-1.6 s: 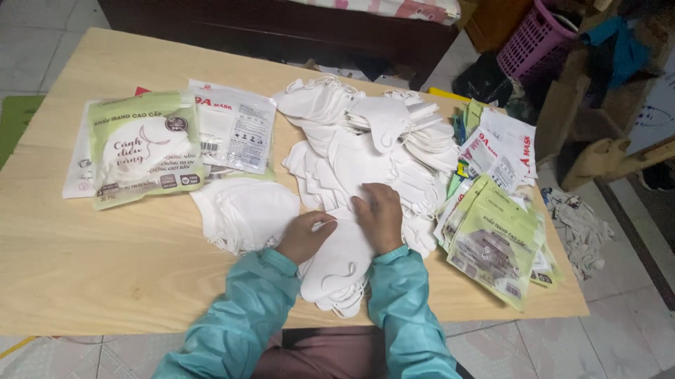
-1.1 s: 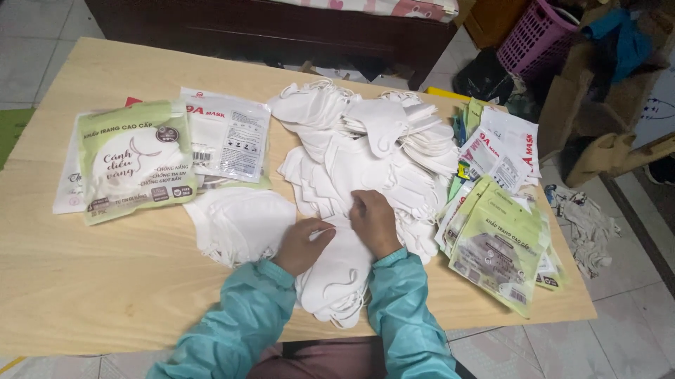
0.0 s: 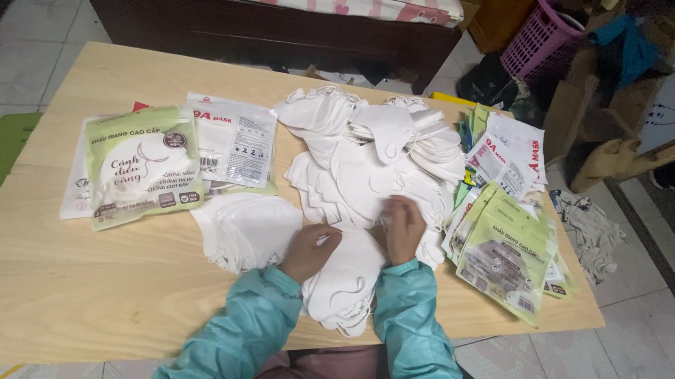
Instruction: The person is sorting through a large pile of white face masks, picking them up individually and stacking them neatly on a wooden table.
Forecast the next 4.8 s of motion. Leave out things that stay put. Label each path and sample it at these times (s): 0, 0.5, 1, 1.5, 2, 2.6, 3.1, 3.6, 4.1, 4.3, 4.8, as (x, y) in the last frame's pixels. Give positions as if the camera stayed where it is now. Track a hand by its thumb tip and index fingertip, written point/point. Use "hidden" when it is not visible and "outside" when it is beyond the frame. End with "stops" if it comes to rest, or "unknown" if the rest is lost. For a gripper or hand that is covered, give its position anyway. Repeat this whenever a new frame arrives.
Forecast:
white folded face mask: hidden (367, 181) (367, 249) (346, 275) (346, 275) (346, 275) hidden hidden hidden hidden hidden
white folded face mask: hidden hidden hidden (365, 179) (365, 179) (388, 202) (350, 270) stops
left hand: (339, 235)/(342, 233) (340, 234)/(342, 232) (328, 220)/(337, 227) (340, 239)/(346, 226) (338, 239)/(347, 231) (338, 230)/(346, 226) (342, 237)/(342, 227) stops
right hand: (399, 203)/(392, 199) (366, 212)/(365, 206) (417, 236)/(413, 232) (353, 213)/(359, 200) (351, 206)/(357, 196) (429, 211)/(424, 205) (374, 223)/(377, 215) (360, 211)/(361, 200) (361, 219)/(361, 201) (364, 218)/(364, 203) (374, 212)/(372, 201)

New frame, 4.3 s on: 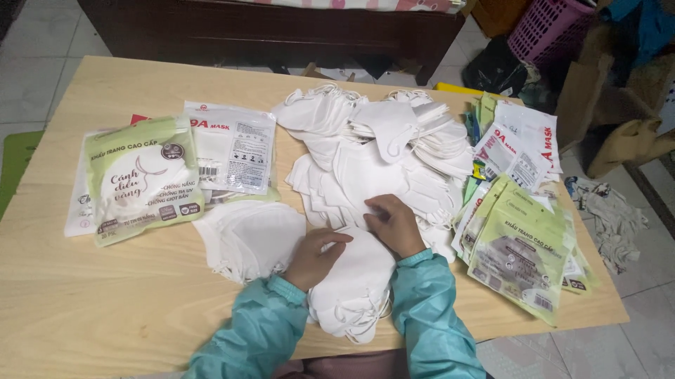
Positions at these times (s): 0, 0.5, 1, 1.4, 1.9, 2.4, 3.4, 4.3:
white folded face mask: (369, 177) (370, 178) (402, 225) (353, 271) (354, 272) (366, 271) (314, 300) hidden
left hand: (343, 241)/(351, 235) (342, 241)/(351, 235) (338, 231)/(350, 234) (349, 241)/(344, 233) (347, 243)/(346, 235) (356, 245)/(353, 239) (287, 288)/(269, 261) (284, 287)/(275, 267)
right hand: (368, 217)/(366, 202) (378, 211)/(375, 200) (445, 246)/(444, 231) (391, 254)/(391, 243) (385, 246)/(387, 237) (392, 268)/(404, 257) (383, 261)/(394, 249) (373, 270)/(383, 264)

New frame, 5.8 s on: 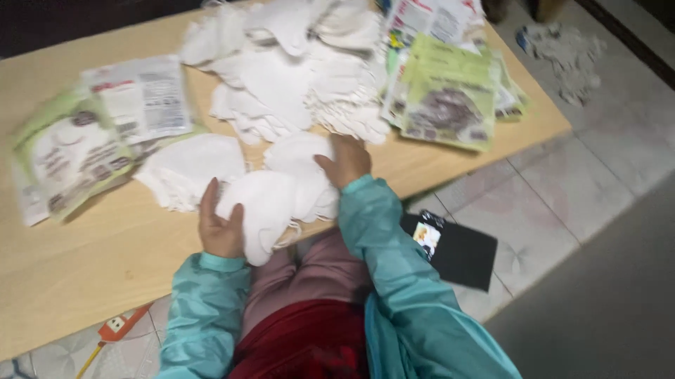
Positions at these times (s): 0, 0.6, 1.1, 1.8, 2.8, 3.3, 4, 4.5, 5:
stack of white face masks: (263, 211) (251, 217) (256, 218) (265, 217) (261, 220) (269, 218) (267, 223) (261, 215) (265, 215)
white folded face mask: (301, 163) (291, 169) (257, 214) (265, 217) hidden hidden hidden hidden hidden
white folded face mask: hidden hidden (312, 161) (301, 166) (261, 218) (269, 218) hidden hidden hidden
white folded face mask: hidden hidden hidden hidden (309, 159) (302, 166) (269, 200) (262, 214) (265, 214)
white folded face mask: hidden hidden hidden hidden hidden hidden (342, 155) (342, 155) (310, 159)
left hand: (239, 207)/(214, 185) (227, 199)/(237, 194) (242, 196)/(240, 192) (242, 211)/(241, 202) (234, 204)/(238, 199) (245, 209)/(239, 191) (217, 202)/(247, 180) (244, 207)/(219, 183) (241, 206)/(237, 193)
right hand: (318, 156)/(332, 135) (319, 146)/(326, 140) (270, 186)/(272, 173) (313, 160)/(331, 137) (281, 185)/(283, 172) (319, 160)/(331, 143) (292, 172)/(295, 169) (313, 152)/(325, 133) (325, 157)/(328, 145)

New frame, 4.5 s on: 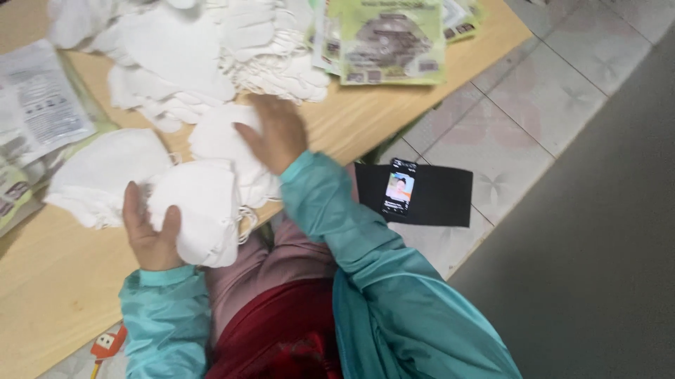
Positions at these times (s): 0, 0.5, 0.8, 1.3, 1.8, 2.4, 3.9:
white folded face mask: (224, 142) (209, 145) (167, 126) (174, 221) (173, 218) (159, 224) hidden
white folded face mask: hidden hidden hidden (235, 133) (235, 140) (232, 129) (206, 206)
left hand: (174, 209)/(134, 189) (172, 207)/(163, 193) (156, 207)/(162, 195) (170, 207)/(169, 201) (176, 207)/(144, 189) (164, 207)/(170, 196) (177, 206)/(159, 190)
right hand: (236, 127)/(244, 101) (255, 127)/(255, 113) (255, 99)/(257, 93) (211, 173)/(207, 161) (253, 132)/(260, 109) (277, 92)/(277, 88) (250, 137)/(257, 114)

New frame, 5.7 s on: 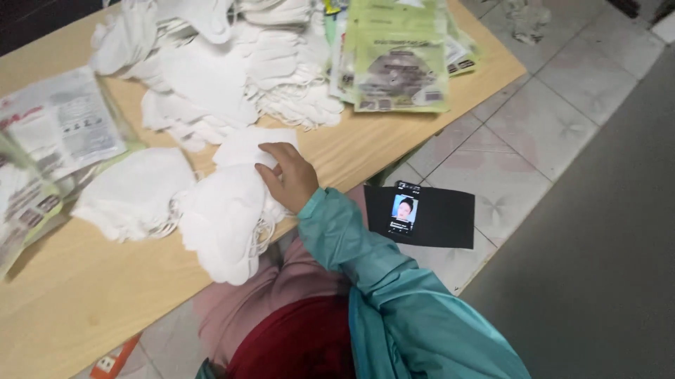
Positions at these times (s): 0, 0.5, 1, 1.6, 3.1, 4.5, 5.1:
stack of white face masks: (226, 223) (226, 223) (226, 223) (226, 223) (215, 229) (239, 156) (235, 166)
white folded face mask: (251, 151) (258, 150) (255, 153) (253, 179) (213, 226) hidden hidden
white folded face mask: hidden hidden hidden hidden hidden (306, 128) (258, 141)
right hand: (260, 165)/(261, 146) (275, 149)/(287, 129) (278, 130)/(273, 125) (282, 133)/(280, 130) (258, 178)/(268, 136) (318, 113)/(322, 107) (290, 111)/(289, 109)

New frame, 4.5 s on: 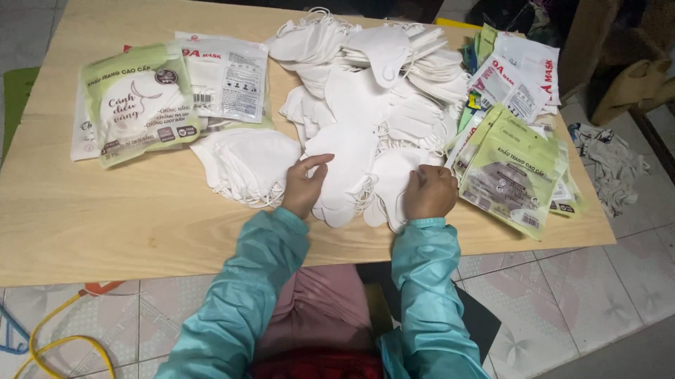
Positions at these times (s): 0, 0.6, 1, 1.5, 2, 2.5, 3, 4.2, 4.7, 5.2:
white folded face mask: (399, 181) (363, 171) (343, 172) (343, 172) hidden hidden hidden hidden hidden hidden
white folded face mask: hidden hidden (399, 180) (408, 180) (347, 174) (343, 174) (343, 174) hidden hidden hidden
white folded face mask: hidden hidden hidden hidden (412, 180) (400, 181) (408, 171) (344, 175) hidden hidden
white folded face mask: hidden hidden hidden hidden hidden hidden hidden (426, 174) (349, 176) (350, 175)
left hand: (326, 165)/(332, 153) (330, 156)/(331, 154) (329, 160)/(325, 150) (326, 166)/(337, 159) (332, 157)/(333, 154) (326, 164)/(318, 133) (328, 160)/(335, 160) (326, 162)/(324, 163) stops
right hand: (414, 175)/(421, 172) (401, 163)/(401, 161) (408, 172)/(428, 164) (440, 173)/(444, 173) (376, 172)/(382, 166) (416, 180)/(431, 173) (437, 174)/(438, 173) (457, 170)/(463, 171) (402, 165)/(412, 157) (414, 175)/(426, 171)

